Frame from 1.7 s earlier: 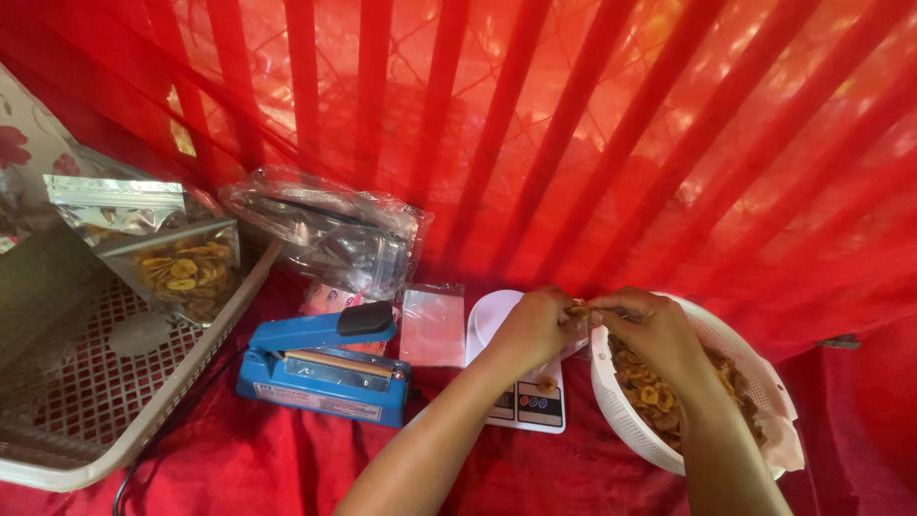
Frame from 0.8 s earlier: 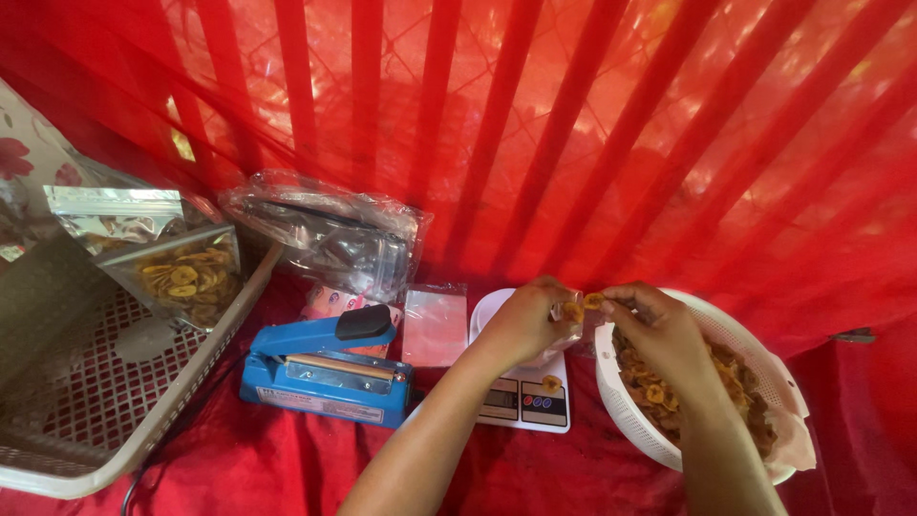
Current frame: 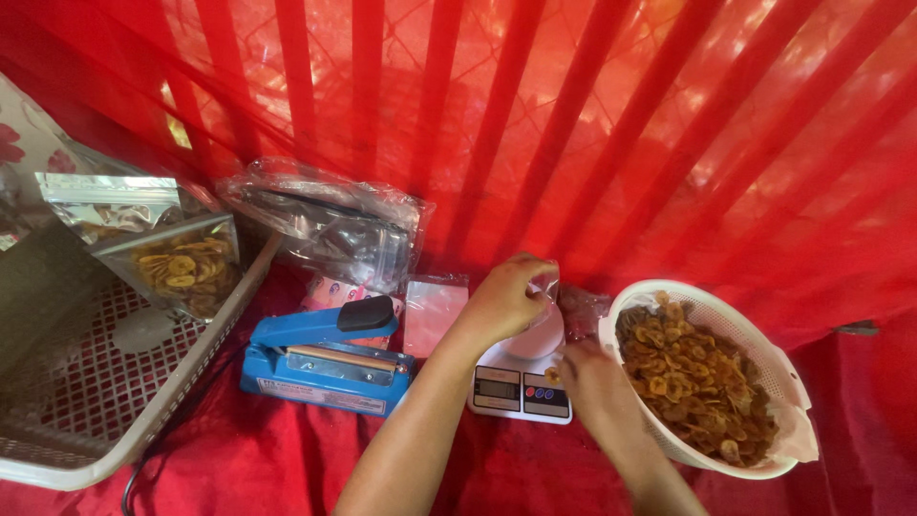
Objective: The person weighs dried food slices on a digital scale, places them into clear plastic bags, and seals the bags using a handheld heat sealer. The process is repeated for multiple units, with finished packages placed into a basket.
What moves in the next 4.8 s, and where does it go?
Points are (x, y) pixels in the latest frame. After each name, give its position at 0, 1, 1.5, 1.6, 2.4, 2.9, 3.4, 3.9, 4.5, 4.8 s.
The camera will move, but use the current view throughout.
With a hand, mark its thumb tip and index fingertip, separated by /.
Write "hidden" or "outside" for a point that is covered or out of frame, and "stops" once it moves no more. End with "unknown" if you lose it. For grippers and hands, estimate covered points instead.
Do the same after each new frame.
small clear plastic bag: (542, 298) (562, 313) (565, 301) (568, 305) (570, 314) stops
left hand: (542, 297)/(554, 272) (550, 303)/(572, 288) (555, 294)/(570, 279) (559, 305)/(573, 288) (563, 315)/(575, 298) (566, 321)/(575, 307) stops
right hand: (560, 362)/(560, 352) (596, 311)/(587, 288) (681, 351)/(678, 344) (692, 332)/(688, 323) (648, 330)/(647, 328) (659, 333)/(656, 334) (692, 299)/(679, 297) (686, 305)/(681, 307) (676, 315)/(658, 310) (674, 314)/(653, 303)

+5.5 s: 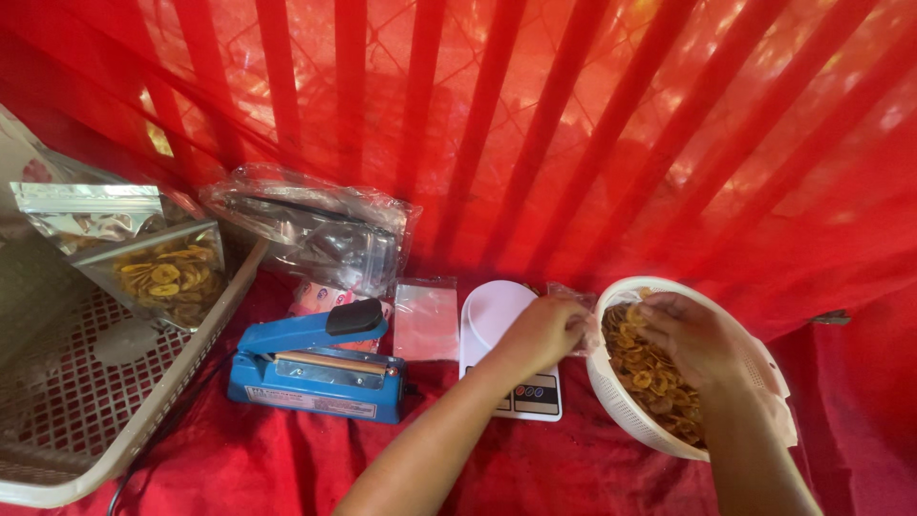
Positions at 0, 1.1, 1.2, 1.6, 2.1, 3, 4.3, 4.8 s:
small clear plastic bag: (583, 330) (576, 340) (576, 340) (572, 340) (569, 342) (586, 328) (544, 311) (538, 324)
handful of dried banana slices: (636, 317) (608, 331) (607, 331) (598, 323) (598, 323) hidden hidden hidden
left hand: (587, 323)/(588, 330) (589, 320)/(589, 333) (587, 318)/(592, 328) (588, 313)/(578, 330) (589, 314)/(583, 330) (591, 320)/(596, 315) (542, 314)/(554, 288) (529, 321)/(548, 295)
right hand: (648, 304)/(642, 297) (600, 342)/(592, 306) (604, 344)/(592, 308) (596, 337)/(594, 302) (599, 335)/(593, 303) (647, 321)/(645, 305) (624, 303)/(619, 294) (568, 317)/(550, 301)

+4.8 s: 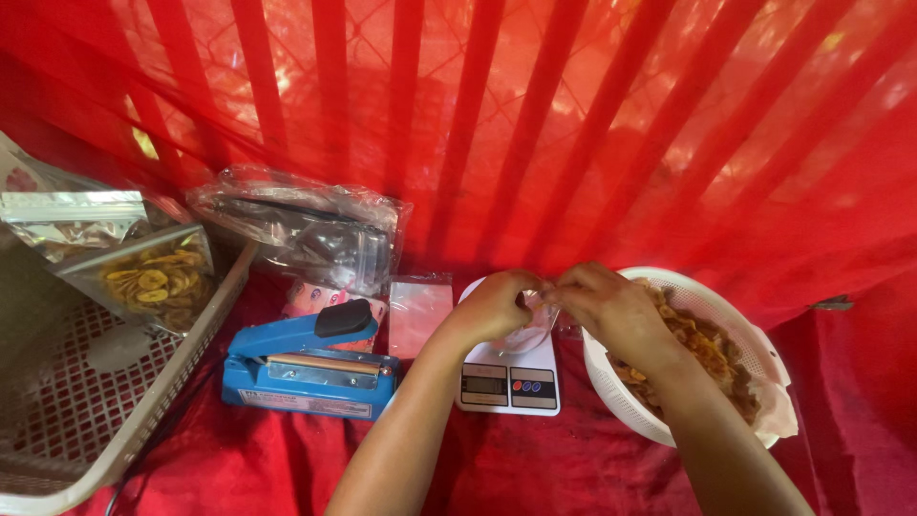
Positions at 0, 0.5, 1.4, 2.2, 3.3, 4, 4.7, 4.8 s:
small clear plastic bag: (533, 318) (527, 303) (543, 327) (535, 319) (534, 318) (521, 298) (527, 310) (522, 301)
left hand: (524, 316)/(542, 289) (525, 300)/(540, 273) (548, 323)/(561, 298) (536, 318)/(549, 298) (533, 314)/(548, 291) (514, 302)/(528, 273) (520, 313)/(538, 281) (519, 305)/(528, 278)
right hand: (562, 311)/(543, 296) (641, 363)/(644, 347) (556, 316)/(548, 305) (648, 323)/(638, 312) (589, 310)/(578, 299) (660, 373)/(653, 358) (586, 295)/(575, 284) (630, 295)/(624, 289)

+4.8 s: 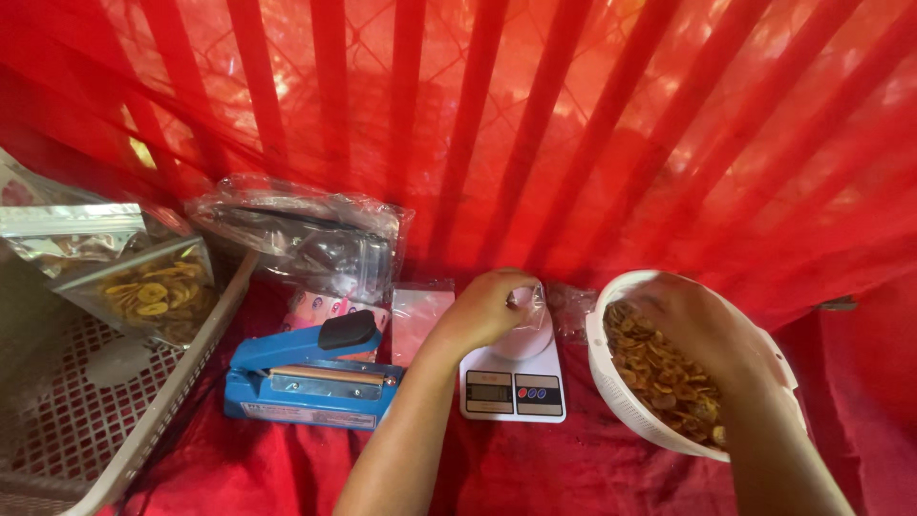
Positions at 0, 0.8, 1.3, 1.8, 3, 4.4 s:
small clear plastic bag: (527, 308) (553, 328) (527, 307) (539, 320) (520, 330) (528, 310)
left hand: (524, 313)/(533, 285) (548, 329)/(562, 303) (520, 312)/(532, 278) (539, 327)/(553, 295) (512, 308)/(536, 286) (519, 306)/(537, 279)
right hand: (637, 302)/(631, 295) (581, 323)/(572, 316) (651, 352)/(643, 344) (667, 342)/(657, 332) (525, 309)/(520, 297) (663, 318)/(657, 317)

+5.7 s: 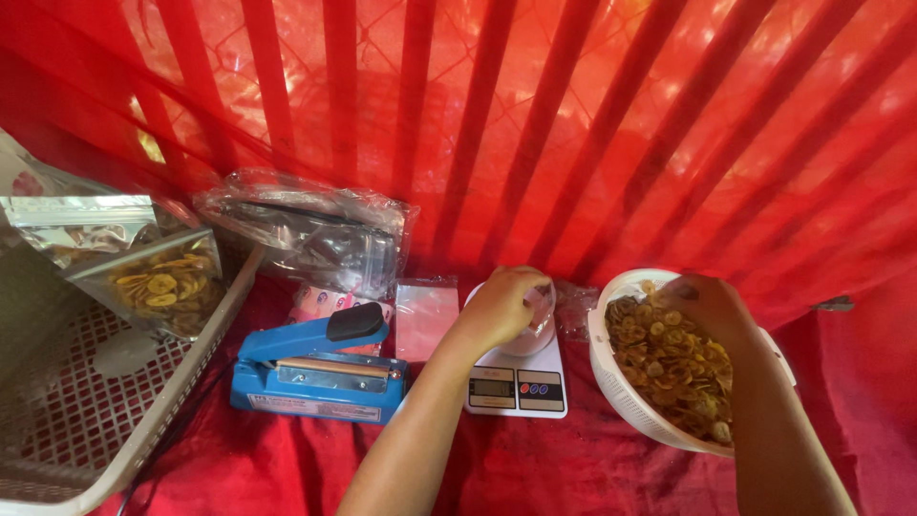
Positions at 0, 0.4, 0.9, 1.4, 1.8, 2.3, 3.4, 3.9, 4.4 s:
left hand: (523, 307)/(547, 283) (541, 316)/(551, 297) (525, 306)/(549, 280) (526, 308)/(548, 282) (541, 311)/(554, 285) (522, 300)/(542, 279) (526, 305)/(548, 280) (528, 304)/(549, 281) (533, 312)/(550, 287)
right hand: (662, 299)/(661, 295) (562, 314)/(547, 300) (629, 361)/(619, 342) (633, 350)/(629, 343) (587, 314)/(577, 300) (618, 308)/(614, 300) (635, 314)/(634, 309) (639, 333)/(634, 323) (634, 334)/(628, 325)

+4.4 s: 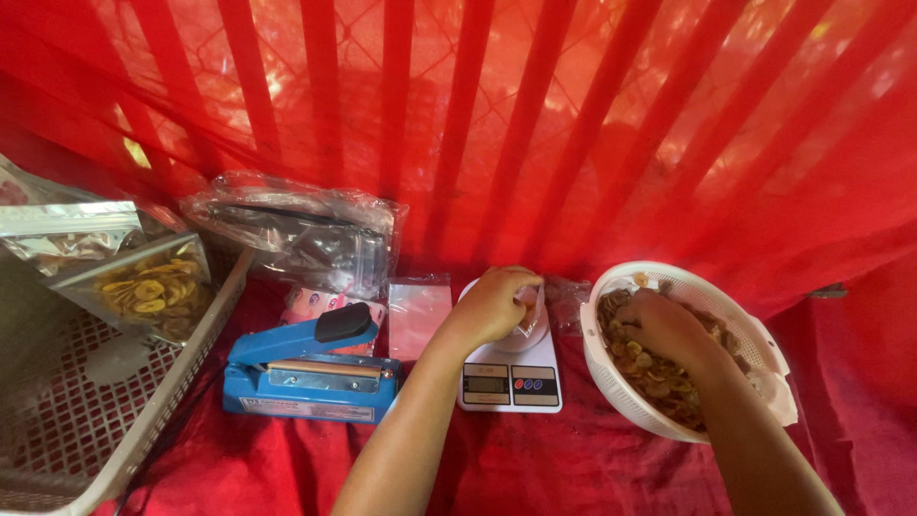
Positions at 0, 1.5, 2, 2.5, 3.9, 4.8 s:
left hand: (522, 308)/(539, 282) (513, 318)/(528, 318) (507, 324)/(515, 321) (527, 295)/(530, 292) (493, 332)/(514, 326) (492, 330)/(511, 321)
right hand: (626, 327)/(620, 318) (557, 344)/(556, 335) (670, 325)/(664, 311) (667, 349)/(664, 351) (612, 349)/(606, 340) (628, 327)/(626, 324)

